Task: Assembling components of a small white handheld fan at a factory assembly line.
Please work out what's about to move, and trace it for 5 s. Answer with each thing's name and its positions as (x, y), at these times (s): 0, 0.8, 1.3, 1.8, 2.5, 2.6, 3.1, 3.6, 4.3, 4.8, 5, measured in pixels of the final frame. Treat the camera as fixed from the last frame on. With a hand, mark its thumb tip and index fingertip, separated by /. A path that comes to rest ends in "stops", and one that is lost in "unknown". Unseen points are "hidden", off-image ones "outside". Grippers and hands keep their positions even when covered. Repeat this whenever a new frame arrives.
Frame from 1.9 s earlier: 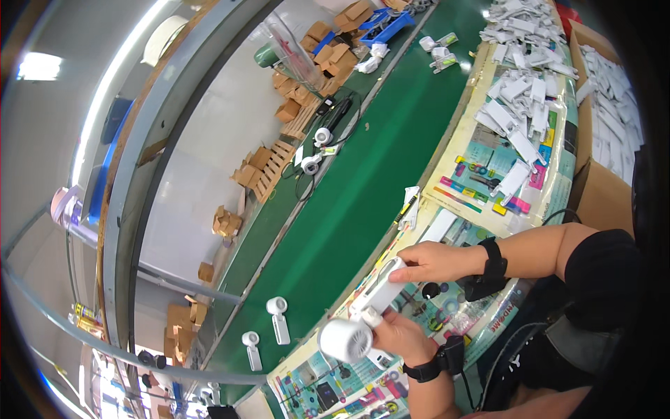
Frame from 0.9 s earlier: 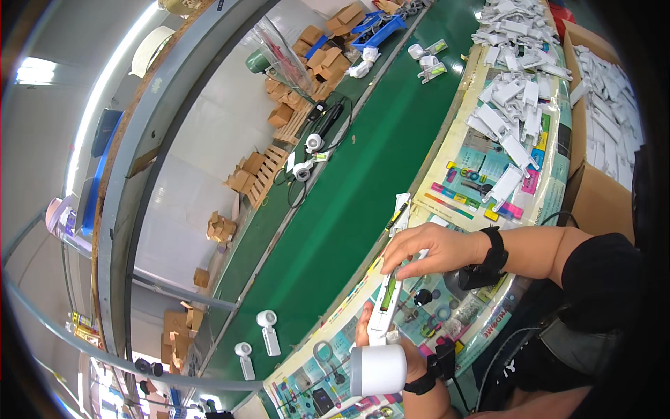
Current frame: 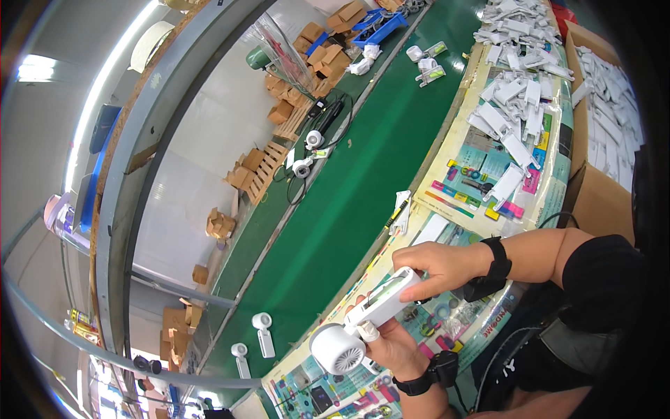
white handheld fan: (363, 321) (370, 299) (363, 297) (363, 297) (363, 297) (364, 296) (364, 297) (363, 297) (303, 282) (289, 302) (289, 302)
white handheld fan: (429, 71) (429, 71) (429, 71) (429, 71) (429, 71) (429, 71) (429, 71) (429, 71) (407, 101) (389, 116) (361, 190)
left hand: (363, 325)/(349, 307) (364, 300)/(370, 285) (362, 299)/(353, 293) (361, 299)/(357, 292) (359, 299)/(358, 290) (359, 298)/(358, 290) (362, 299)/(359, 291) (359, 299)/(358, 290) (303, 293)/(291, 288) (326, 258)/(329, 254) (351, 245)/(377, 231)
right hand: (403, 300)/(406, 279) (395, 280)/(409, 280) stops

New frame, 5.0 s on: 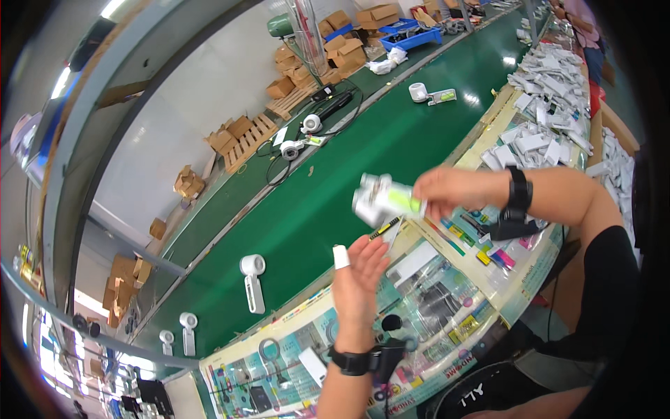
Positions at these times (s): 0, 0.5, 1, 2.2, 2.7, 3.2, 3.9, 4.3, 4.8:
white handheld fan: (385, 200) (400, 392) (400, 351) (407, 360) (335, 343) (318, 339) (322, 332) (319, 329) (327, 326)
white plastic handle cover: (392, 233) (392, 233) (392, 233) (392, 233) (389, 233) (417, 270) (425, 321) (411, 300) (394, 299)
yellow and black utility knife: (384, 228) (384, 228) (384, 228) (384, 228) (381, 232) (403, 277) (439, 324) (454, 314) (454, 314)
left hand: (336, 251)/(366, 242) (364, 326)/(387, 312) (412, 318)/(419, 304) (416, 317)/(429, 307) (330, 321)/(338, 302) (323, 319)/(329, 301) (317, 323)/(320, 305) (320, 321)/(326, 302) (327, 320)/(335, 300)
right hand: (417, 193)/(419, 207) (435, 325)/(400, 282) (435, 259)/(410, 270) (417, 282)/(389, 258) (397, 228)/(379, 219) (423, 277)/(404, 265) (439, 307)/(425, 303) (427, 301)/(406, 299) (375, 296)/(348, 285)

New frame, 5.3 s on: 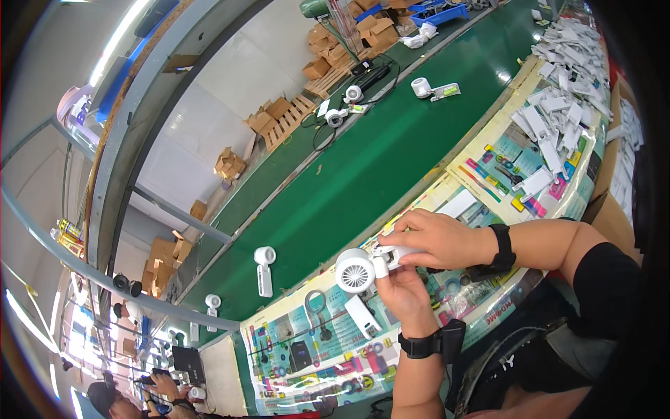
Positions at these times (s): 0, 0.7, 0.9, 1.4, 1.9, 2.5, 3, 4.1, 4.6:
white handheld fan: (379, 262) (355, 295) (360, 286) (336, 228) (304, 233) (298, 246) stops
white handheld fan: (433, 91) (433, 91) (433, 91) (433, 91) (418, 97) (426, 218) (452, 280) (474, 260) (505, 245)
white plastic handle cover: (401, 253) (386, 275) (393, 276) (348, 245) (308, 252) (298, 259) stops
left hand: (375, 262)/(379, 245) (357, 298)/(342, 276) (360, 292)/(349, 271) (336, 228)/(334, 226) (300, 226)/(286, 220) (393, 222)/(409, 207) (439, 258)/(455, 245) (479, 270)/(468, 257) (456, 271)/(453, 266)
right hand: (407, 265)/(387, 241) (402, 271)/(414, 263) (415, 281)/(428, 263) (444, 141)/(449, 137) (447, 103)/(448, 104) (459, 229)/(462, 226) (482, 222)/(454, 200) (500, 244)/(455, 225) (482, 261)/(444, 236)

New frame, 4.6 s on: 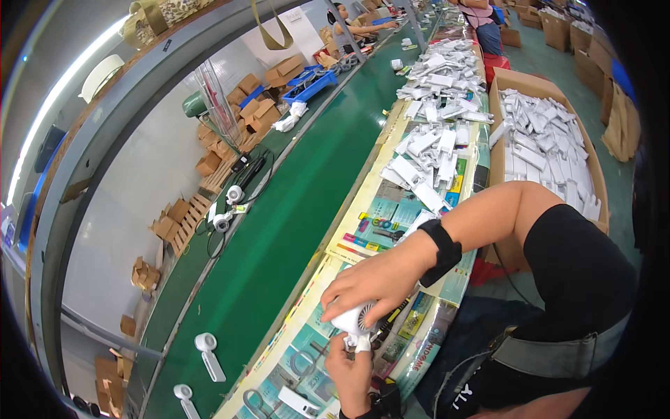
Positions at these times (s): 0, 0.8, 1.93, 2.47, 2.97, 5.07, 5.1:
white handheld fan: (356, 332) (272, 356) (290, 398) (245, 342) (229, 309) hidden hidden
white plastic handle cover: (330, 279) (316, 268) (298, 387) (268, 332) (258, 330) hidden hidden
left hand: (361, 339)/(357, 335) (285, 349)/(284, 336) (270, 412)/(259, 382) (246, 341)/(250, 330) (241, 315)/(230, 314) (501, 198)/(491, 169) (507, 189)/(494, 163)
right hand: (375, 327)/(327, 320) (332, 285)/(311, 268) (319, 377)/(330, 354) (340, 345)/(339, 332) (358, 342)/(360, 337) (584, 122)/(582, 106) (582, 126)/(581, 111)

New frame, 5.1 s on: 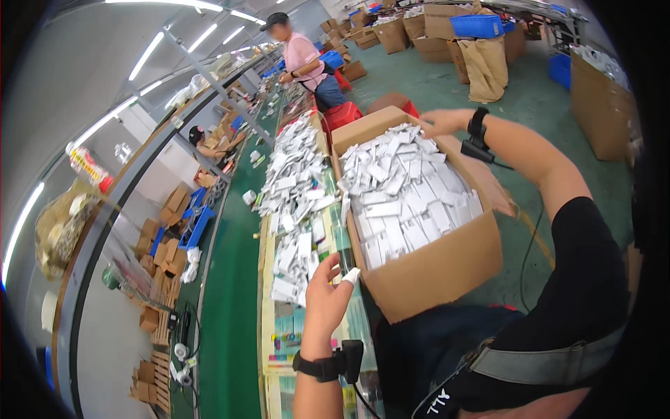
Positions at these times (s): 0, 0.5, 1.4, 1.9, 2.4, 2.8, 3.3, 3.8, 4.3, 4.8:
bunch of white plastic covers: hidden hidden hidden hidden (400, 180) (395, 178) (391, 174) (382, 168) (376, 176) (367, 179)
left hand: (354, 276)/(338, 257) (353, 217)/(325, 210) (387, 199)/(371, 207) (395, 198)/(371, 200) (399, 195)/(376, 196) (402, 188)/(379, 188) (398, 185)/(379, 186) (396, 183)/(375, 181) (381, 198)/(359, 202) (371, 187)/(360, 195)
right hand: (424, 140)/(419, 123) (411, 152)/(417, 141) (420, 158)/(430, 148) (429, 147)/(431, 147) (425, 164)/(426, 168) (410, 168)/(408, 175) (405, 190)/(403, 173) (394, 188)/(395, 173) (402, 161)/(400, 137) (365, 166)/(376, 162)

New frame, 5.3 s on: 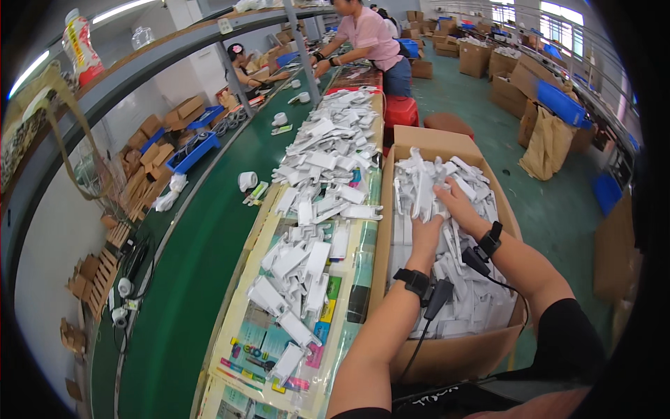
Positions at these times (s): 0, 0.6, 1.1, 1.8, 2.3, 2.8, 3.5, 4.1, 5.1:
bunch of white plastic covers: (423, 186) (373, 129) (296, 201) (304, 212) (304, 212) (304, 212) (304, 212) (304, 212) hidden
bunch of white plastic covers: hidden hidden hidden (436, 283) (436, 283) (437, 279) (428, 268) (422, 249) (301, 237)
left hand: (440, 216)/(428, 201) (386, 174)/(358, 148) (293, 219)/(284, 201) (352, 245)/(350, 228) (425, 294)/(406, 266) (424, 310)/(411, 269) (423, 300)/(405, 264) (434, 298)/(417, 260) (329, 302)/(286, 256)
right hand: (433, 190)/(436, 182) (377, 139)/(378, 125) (304, 192)/(308, 193) (425, 217)/(418, 201) (486, 318)/(487, 278) (455, 316)/(461, 268) (449, 296)/(448, 265) (434, 278)/(432, 253) (320, 281)/(317, 236)

